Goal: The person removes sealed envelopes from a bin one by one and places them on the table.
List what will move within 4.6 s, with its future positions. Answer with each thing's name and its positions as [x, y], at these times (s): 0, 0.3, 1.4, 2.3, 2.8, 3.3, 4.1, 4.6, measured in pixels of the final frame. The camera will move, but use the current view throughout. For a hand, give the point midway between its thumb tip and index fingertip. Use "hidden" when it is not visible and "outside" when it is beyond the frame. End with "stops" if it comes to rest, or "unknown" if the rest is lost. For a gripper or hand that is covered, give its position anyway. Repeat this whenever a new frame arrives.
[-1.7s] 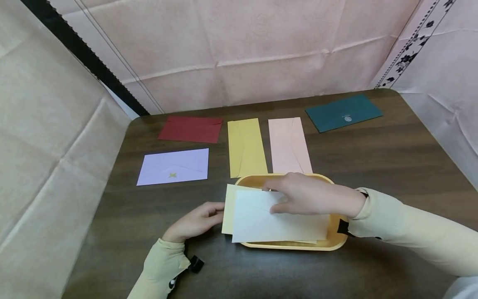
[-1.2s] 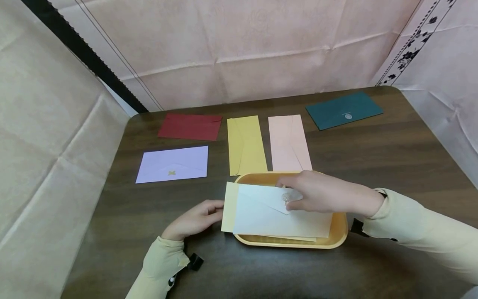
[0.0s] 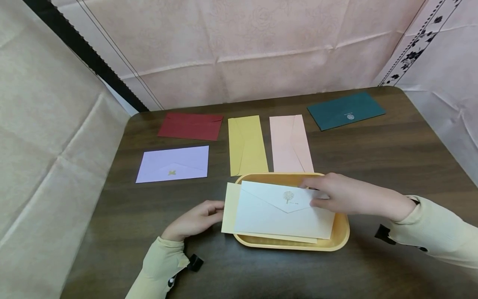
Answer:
white envelope with tree emblem: [285, 211] [285, 210] [286, 209] [295, 188] [315, 165] [332, 160] hidden hidden
right hand: [304, 200] [310, 200] [316, 199] [335, 182] [361, 163] [377, 157] unknown

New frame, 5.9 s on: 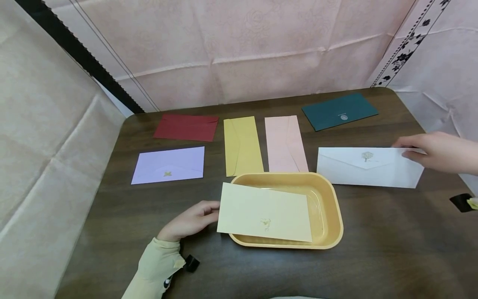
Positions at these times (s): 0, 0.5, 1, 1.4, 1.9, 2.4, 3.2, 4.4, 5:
white envelope with tree emblem: [369, 167] [365, 167] [354, 164] [353, 166] [354, 170] [352, 165] [345, 165] stops
right hand: [397, 153] [384, 144] [370, 136] [369, 137] [368, 134] [367, 133] [364, 132] [293, 131] [254, 169]

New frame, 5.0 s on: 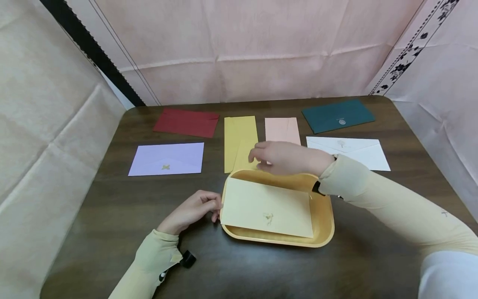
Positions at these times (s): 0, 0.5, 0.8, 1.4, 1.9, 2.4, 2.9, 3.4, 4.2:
cream envelope with gold emblem: [267, 208] [267, 208] [268, 208] [269, 212] [269, 212] [267, 210] [264, 210] [261, 211] [259, 215]
right hand: [253, 166] [244, 182] [238, 188] [242, 197] [263, 202] [267, 201] stops

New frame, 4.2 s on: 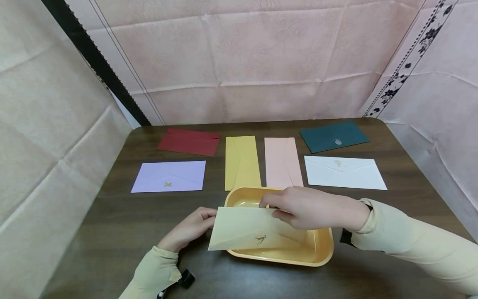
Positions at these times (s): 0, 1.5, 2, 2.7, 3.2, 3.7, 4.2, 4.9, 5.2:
cream envelope with gold emblem: [260, 228] [314, 185] [342, 186] [368, 195] [373, 201] [378, 202] [381, 202] [379, 223] [374, 225]
right hand: [268, 215] [335, 176] [362, 176] [382, 182] [384, 187] [388, 186] [391, 187] [373, 207] [366, 211]

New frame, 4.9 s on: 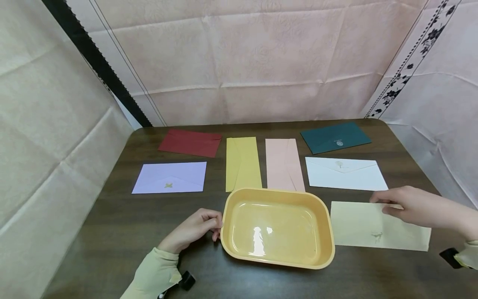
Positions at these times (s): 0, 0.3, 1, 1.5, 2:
right hand: [374, 209] [367, 213] [363, 210] [363, 212] unknown

